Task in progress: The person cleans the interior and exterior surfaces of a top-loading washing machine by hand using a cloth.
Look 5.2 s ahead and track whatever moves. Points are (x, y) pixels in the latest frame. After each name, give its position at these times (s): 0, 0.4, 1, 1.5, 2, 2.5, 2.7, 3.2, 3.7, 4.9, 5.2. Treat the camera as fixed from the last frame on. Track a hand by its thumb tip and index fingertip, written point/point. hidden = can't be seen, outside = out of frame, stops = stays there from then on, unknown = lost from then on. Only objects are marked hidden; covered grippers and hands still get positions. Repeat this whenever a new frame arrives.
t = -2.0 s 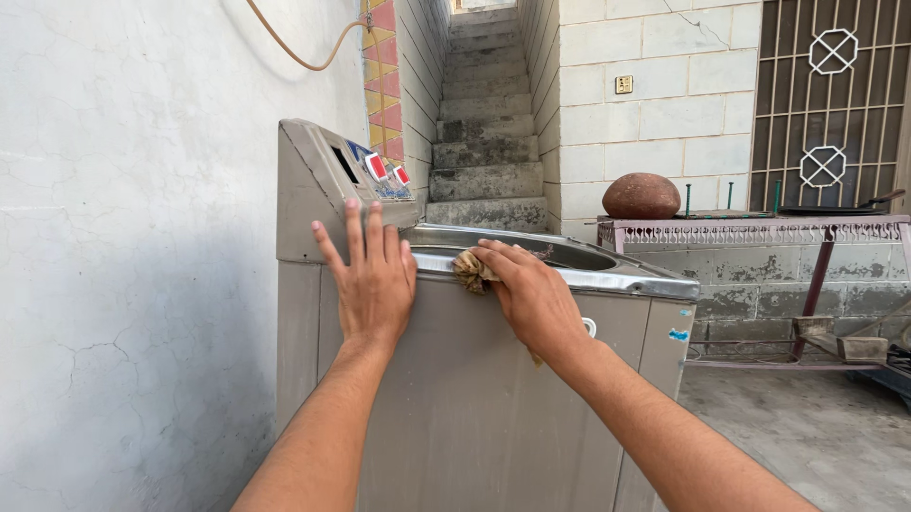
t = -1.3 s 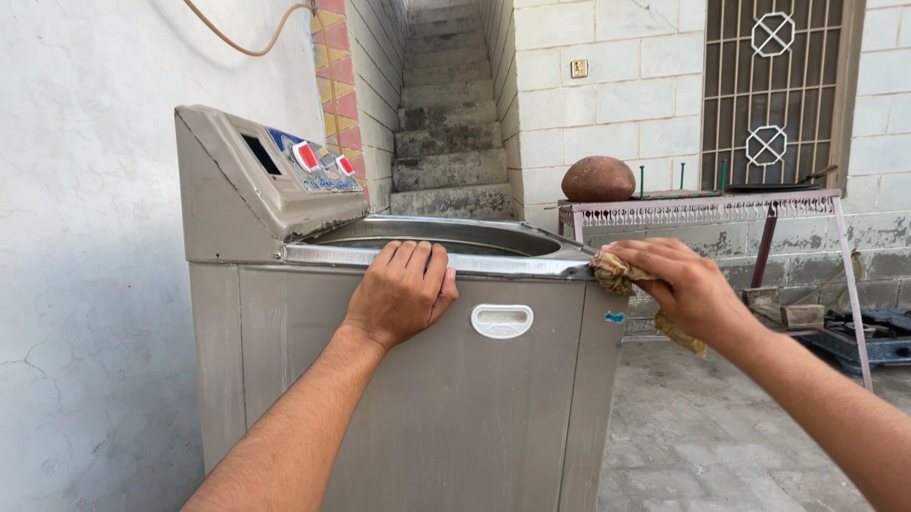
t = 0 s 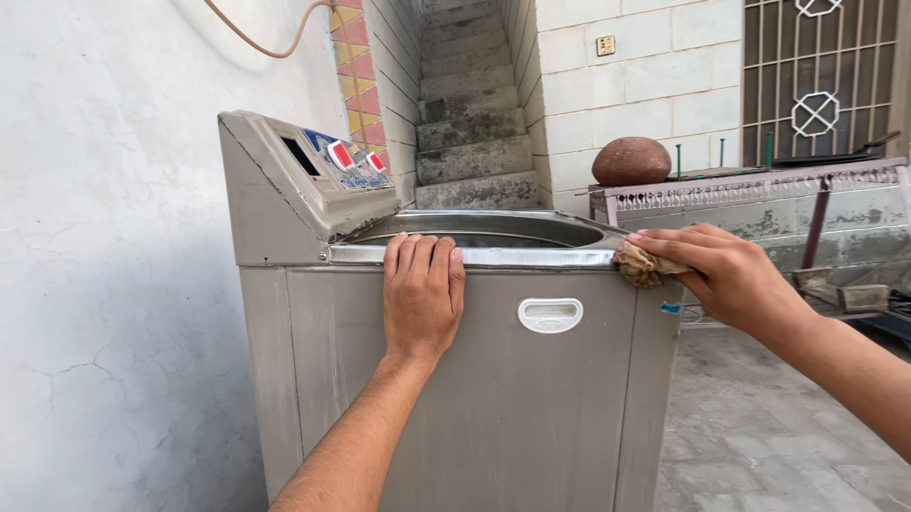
crumpled tan and maroon cloth: (643, 263) (519, 263) (591, 258) (514, 244) (527, 226) (513, 228) (507, 232) (496, 227) (453, 226) (497, 207) (499, 195)
left hand: (457, 253)/(450, 245) (455, 247)/(446, 248) (451, 251)/(447, 253) (457, 248)/(453, 250) (450, 245)/(442, 252) (430, 248)/(402, 248) (431, 247)/(399, 247) (419, 232)/(390, 243) (418, 239)/(393, 226) (419, 216)/(380, 205) (429, 213)/(389, 217)
right hand: (664, 268)/(629, 236) (541, 272)/(518, 239) (600, 273)/(593, 244) (529, 251)/(527, 227) (531, 234)/(539, 217) (511, 236)/(521, 222) (508, 237)/(521, 226) (500, 237)/(511, 221) (472, 233)/(465, 214) (498, 211)/(509, 206) (504, 199)/(519, 203)

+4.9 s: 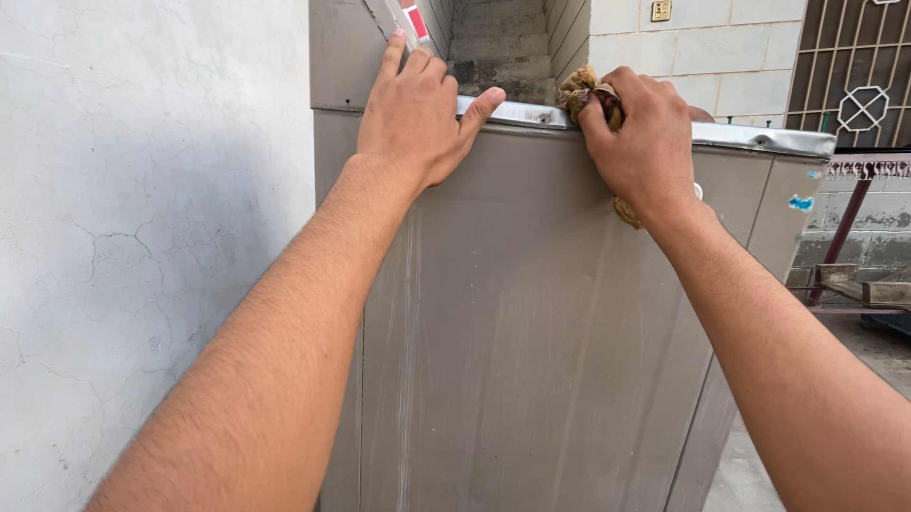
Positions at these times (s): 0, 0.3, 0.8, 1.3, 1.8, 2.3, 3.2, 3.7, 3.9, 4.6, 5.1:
crumpled tan and maroon cloth: (588, 98) (587, 87) (508, 81) (586, 91) (551, 92) (730, 150) (706, 192) (682, 202) (738, 188) (732, 199) (706, 244)
left hand: (497, 95)/(435, 91) (513, 89)/(446, 106) (484, 73)/(458, 93) (477, 73)/(460, 98) (468, 73)/(449, 88) (441, 89)/(427, 97) (529, 118)/(474, 152) (536, 113)/(490, 137) (538, 106)/(490, 140) (543, 114)/(485, 137) (544, 121)/(476, 130)
right hand: (590, 101)/(601, 99) (595, 91)/(609, 100) (513, 78)/(522, 72) (594, 100)/(600, 75) (573, 103)/(577, 90) (737, 163)/(736, 134) (711, 217)/(712, 172) (688, 218)/(676, 184) (744, 212)/(745, 168) (732, 207)/(748, 171) (698, 261)/(717, 222)

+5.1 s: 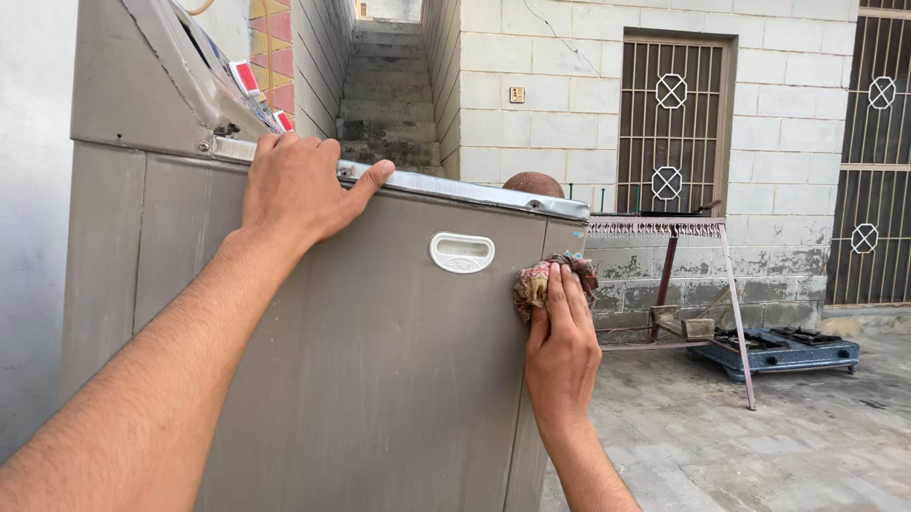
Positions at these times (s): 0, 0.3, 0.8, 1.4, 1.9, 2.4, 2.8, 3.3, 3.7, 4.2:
crumpled tan and maroon cloth: (548, 286) (546, 251) (499, 248) (483, 244) (361, 216) (165, 185) (194, 239) (145, 225) (216, 240) (348, 254)
left hand: (390, 171)/(331, 178) (405, 173)/(338, 179) (375, 190)/(327, 184) (140, 134)/(28, 92) (67, 157)/(121, 181) (29, 185)/(146, 201) (13, 206)/(81, 198) (38, 212)/(110, 213) (68, 219)/(63, 178) (286, 247)/(277, 187)
right hand: (543, 302)/(555, 265) (538, 256)/(559, 225) (515, 266)/(493, 230) (470, 258)/(488, 216) (350, 248)/(358, 184) (187, 230)/(137, 157) (225, 275)/(159, 236) (150, 266)/(105, 209) (228, 281)/(180, 230) (354, 291)/(320, 245)

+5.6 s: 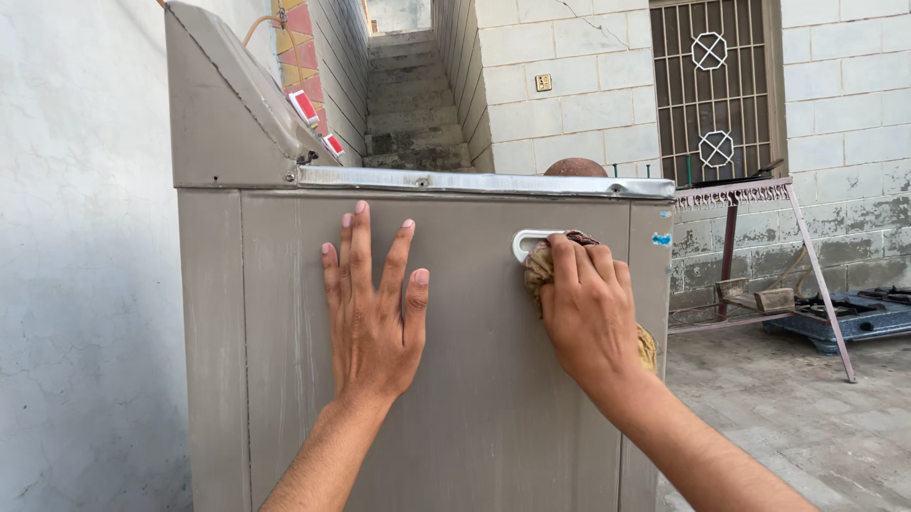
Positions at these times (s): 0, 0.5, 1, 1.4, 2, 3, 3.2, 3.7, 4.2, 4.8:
crumpled tan and maroon cloth: (549, 267) (535, 280) (505, 285) (515, 389) (493, 396) (397, 428) (397, 430) (379, 442) (416, 442) (405, 451)
left hand: (421, 276)/(408, 224) (429, 284)/(418, 230) (431, 278)/(421, 221) (468, 326)/(454, 308) (475, 394)/(453, 367) (392, 423)/(390, 395) (397, 427)/(392, 399) (380, 432)/(384, 415) (417, 453)/(418, 422) (393, 446)/(399, 427)
right hand: (547, 285)/(549, 243) (554, 283)/(548, 238) (525, 284)/(510, 248) (532, 357)/(519, 332) (530, 340)/(492, 341) outside/(400, 454) (419, 445)/(427, 424) outside/(383, 477) (445, 444)/(447, 418) (445, 464)/(424, 405)

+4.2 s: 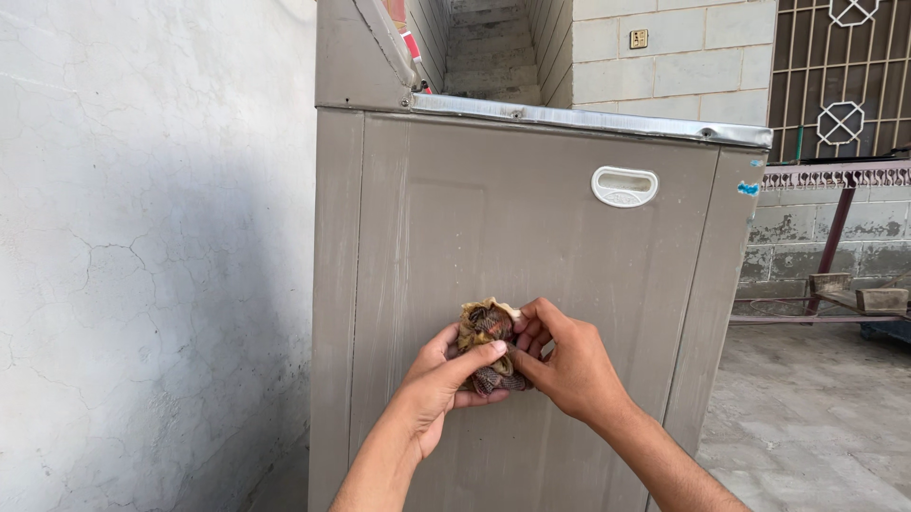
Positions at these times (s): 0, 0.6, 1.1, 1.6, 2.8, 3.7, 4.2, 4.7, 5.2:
crumpled tan and maroon cloth: (491, 346) (483, 349) (508, 364) (502, 353) (607, 199) (627, 198) (602, 194) (621, 195) (614, 205)
left hand: (495, 348)/(493, 332) (474, 343)/(476, 335) (495, 322)/(522, 342) (508, 348)/(509, 339) (486, 142)/(478, 96) (496, 129)/(478, 89) (501, 129)/(482, 89) (497, 133)/(480, 95) (488, 132)/(465, 97)
right hand: (515, 351)/(518, 332) (518, 359)/(502, 315) (524, 368)/(522, 341) (517, 362)/(515, 331) (612, 227)/(588, 202) (626, 224)/(628, 177) (596, 212)/(606, 176) (623, 208)/(622, 187) (611, 223)/(622, 194)

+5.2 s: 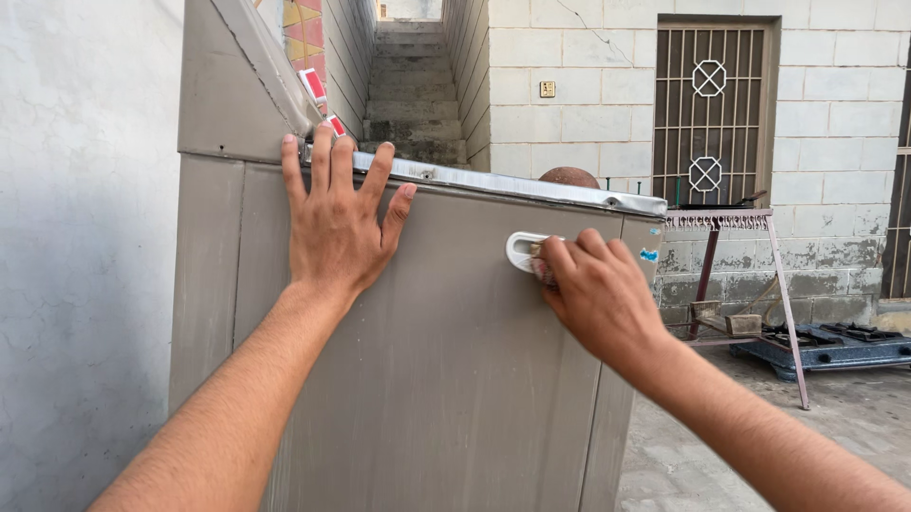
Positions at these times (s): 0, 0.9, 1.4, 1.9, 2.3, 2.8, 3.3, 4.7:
crumpled tan and maroon cloth: (548, 266) (525, 258) (580, 233) (539, 264) (533, 264) (530, 259) (537, 251) (590, 353)
left hand: (406, 185)/(379, 143) (423, 205)/(378, 162) (420, 199)/(378, 157) (409, 192)/(381, 152) (417, 196)/(382, 153) (416, 201)/(380, 152) (415, 202)/(384, 150) (416, 200)/(379, 162)
right hand: (546, 286)/(557, 255) (519, 284)/(506, 246) (570, 259)/(567, 212) (530, 291)/(540, 247) (528, 277)/(537, 241) (521, 280)/(527, 241) (529, 278)/(540, 241) (595, 380)/(567, 343)

